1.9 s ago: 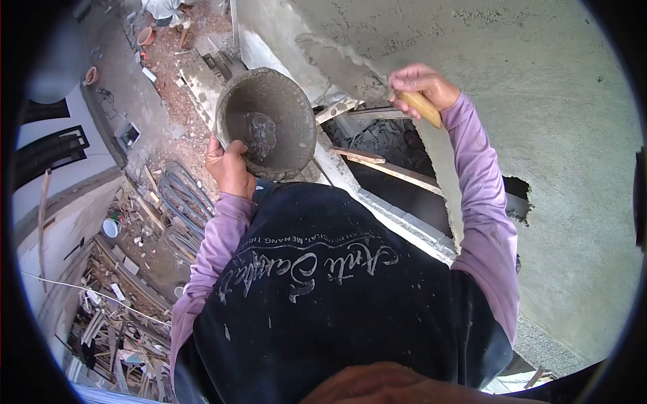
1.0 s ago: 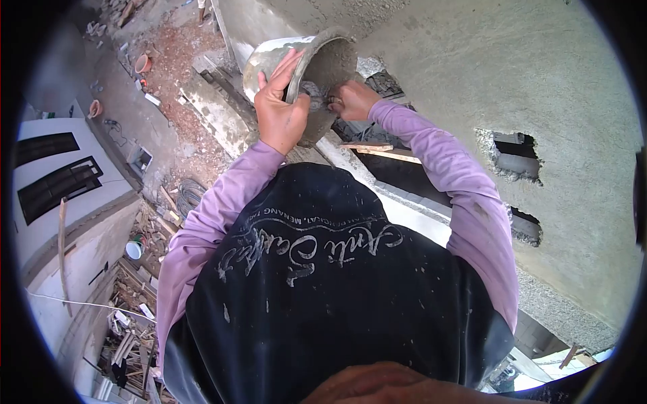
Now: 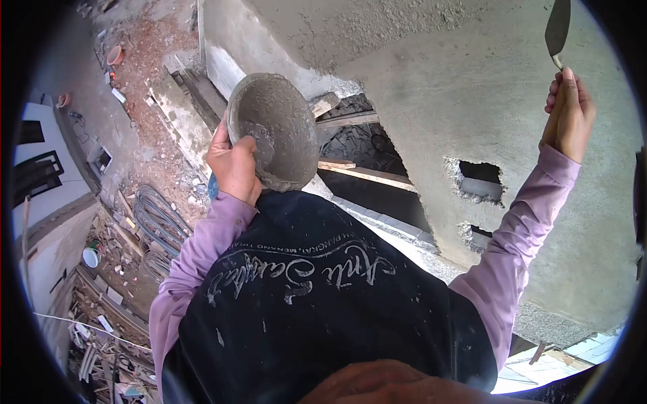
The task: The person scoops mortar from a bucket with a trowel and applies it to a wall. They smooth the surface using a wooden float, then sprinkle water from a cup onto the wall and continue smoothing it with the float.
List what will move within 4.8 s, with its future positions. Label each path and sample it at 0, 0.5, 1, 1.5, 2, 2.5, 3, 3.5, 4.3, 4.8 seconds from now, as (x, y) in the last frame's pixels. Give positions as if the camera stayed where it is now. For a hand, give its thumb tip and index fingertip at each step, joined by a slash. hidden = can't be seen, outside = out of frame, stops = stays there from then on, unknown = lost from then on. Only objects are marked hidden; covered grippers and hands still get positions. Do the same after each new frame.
mortar-coated white bucket: (272, 131) (296, 110) (266, 92) (201, 89) (252, 64) (259, 51) (241, 66) (218, 103) (318, 118) (350, 137)
wooden-handled steel trowel: (557, 53) (324, 106) (272, 107) (278, 38) (283, 74) (282, 53) (261, 66) outside (331, 112) (327, 149)
left hand: (252, 146)/(239, 113) (302, 122)/(309, 83) (236, 105)/(227, 71) (175, 111)/(162, 86) (246, 75)/(240, 39) (238, 76)/(249, 32) (207, 87)/(196, 56) (190, 130)/(175, 101) (319, 139)/(333, 96) (330, 144)/(336, 102)
right hand: (565, 70)/(553, 72) (346, 127)/(348, 120) (299, 126)/(302, 117) (310, 32)/(312, 47) (310, 96)/(313, 87) (308, 72)/(309, 68) (285, 87)/(294, 77) outside (332, 136)/(335, 130) (342, 159)/(345, 153)

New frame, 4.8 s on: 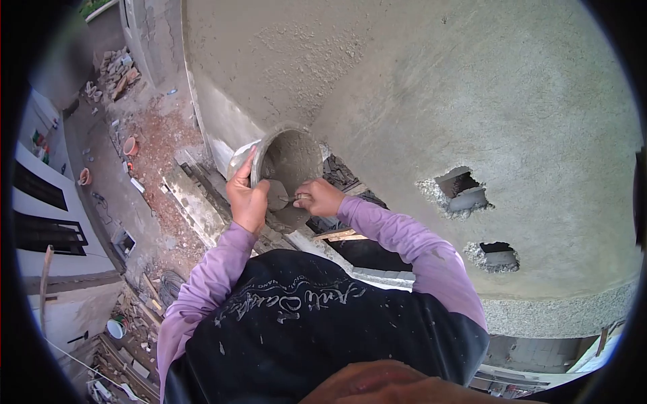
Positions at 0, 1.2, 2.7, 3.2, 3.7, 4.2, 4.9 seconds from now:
mortar-coated white bucket: (280, 174) (248, 198) (225, 167) (218, 151) (205, 172) (207, 171) (245, 154)
wooden-handled steel trowel: (285, 197) (300, 117) (259, 171) (217, 177) (217, 57) outside (269, 141)
left hand: (265, 182)/(262, 150) (222, 213)/(211, 183) (199, 188)/(193, 153) (190, 177)/(181, 147) (184, 195)/(173, 174) (187, 192)/(178, 168) (237, 163)/(230, 130)
right hand: (298, 202)/(302, 198) (341, 111)/(343, 120) (281, 177)/(283, 172) (236, 188)/(242, 183) (257, 63)/(269, 57) (379, 19)/(366, 28) (283, 155)/(286, 144)

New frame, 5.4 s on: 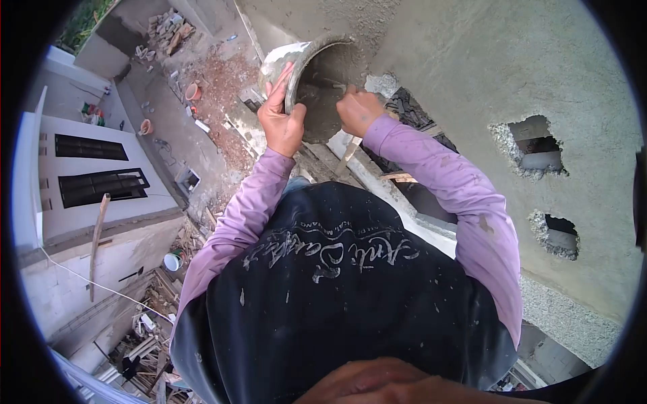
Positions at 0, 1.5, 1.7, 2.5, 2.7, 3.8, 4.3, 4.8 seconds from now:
mortar-coated white bucket: (311, 87) (309, 132) (310, 135) (322, 121) (318, 115) (333, 104) (315, 119) (268, 139)
wooden-handled steel trowel: (332, 83) outside hidden (336, 97) (331, 134) (321, 122) (335, 113) (390, 45)
left hand: (298, 106)/(294, 69) (278, 154)/(271, 122) (282, 149)/(272, 122) (299, 132)/(296, 98) (297, 127)/(292, 94) (303, 130)/(310, 94) (294, 134)/(283, 113) (250, 152)/(242, 142)
right hand: (350, 116)/(354, 110) outside unknown

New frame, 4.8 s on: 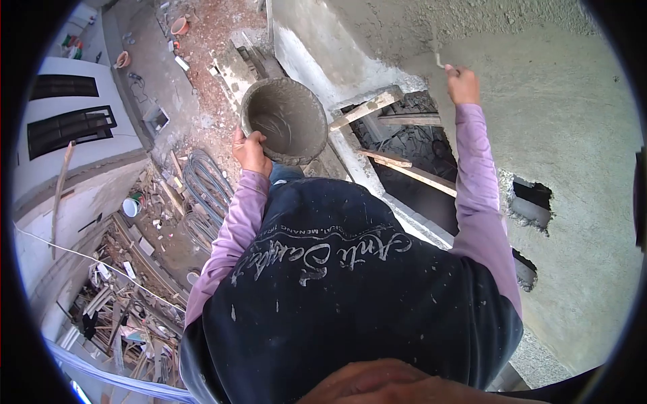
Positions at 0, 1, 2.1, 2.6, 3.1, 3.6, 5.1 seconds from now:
mortar-coated white bucket: (284, 121) (333, 86) (396, 239) hidden hidden hidden hidden
wooden-handled steel trowel: (438, 53) (335, 206) (334, 237) (334, 237) (334, 237) hidden hidden
long wooden float: hidden (345, 247) (345, 247) (347, 251) (347, 251) (437, 197) (594, 82)
left hand: (259, 133)/(251, 118) (317, 68)/(332, 60) (402, 227)/(407, 223) (355, 210)/(360, 206) (302, 100)/(303, 96) (306, 126)/(313, 120) (258, 116)/(259, 108)
right hand: (447, 65)/(453, 76) (339, 217)/(339, 222) (318, 238)/(314, 238) (337, 256)/(338, 259) (342, 252)/(340, 253) (420, 233)/(423, 230) (582, 91)/(575, 96)

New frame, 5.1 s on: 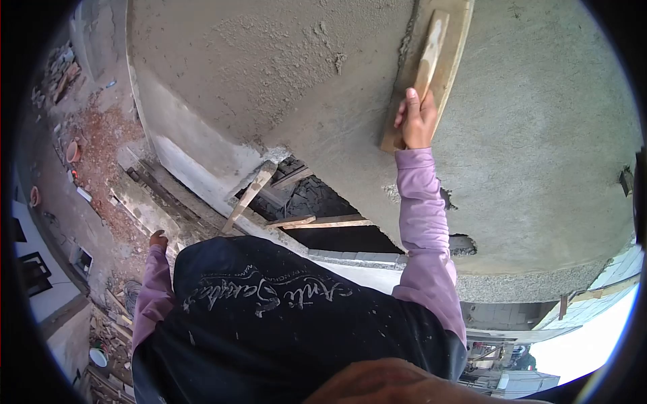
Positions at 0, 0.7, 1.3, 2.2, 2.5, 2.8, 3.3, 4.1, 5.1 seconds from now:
long wooden float: (428, 66) (342, 99) (300, 118) (416, 22) outside outside outside (371, 0) (270, 55)
left hand: (167, 239)/(165, 231) (153, 248)/(151, 241) (146, 262)/(142, 254) (132, 268)/(130, 263) (140, 203)/(139, 196) (146, 190)/(146, 182) (140, 180)/(140, 174) (135, 227)/(134, 220) (171, 257)/(167, 251)
right hand: (411, 89)/(408, 96) (333, 127)/(340, 129) (298, 144)/(308, 142) (394, 39)/(389, 47) outside (311, 9)/(313, 19) outside outside (251, 75)/(266, 74)

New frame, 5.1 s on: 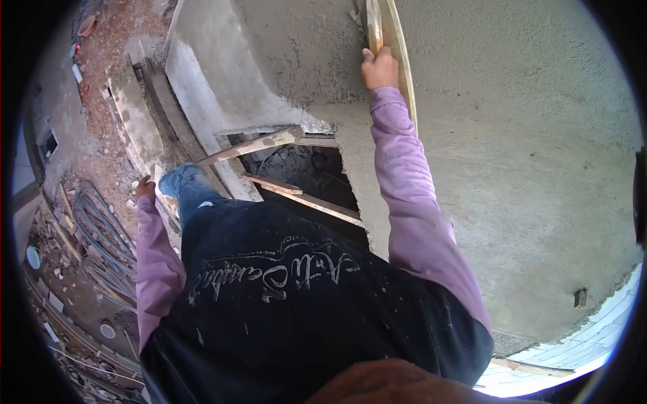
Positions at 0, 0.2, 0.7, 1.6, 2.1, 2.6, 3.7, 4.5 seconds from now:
long wooden float: (387, 40) (411, 48) (352, 38) (416, 105) (460, 121) (497, 165) (320, 83) (484, 83)
left hand: (152, 183)/(148, 175) (137, 217)/(132, 212) (130, 188)/(126, 182) (117, 231)/(116, 226) (131, 195)/(128, 188) (130, 228)/(126, 224) (129, 226)/(123, 216) (125, 197)/(120, 185)
right hand: (366, 50)/(378, 58) (399, 65)/(403, 69) (333, 45)/(347, 48) (403, 121)/(405, 125) (442, 121)/(441, 128) (485, 161)/(479, 164) (308, 94)/(318, 97) (471, 78)/(464, 82)

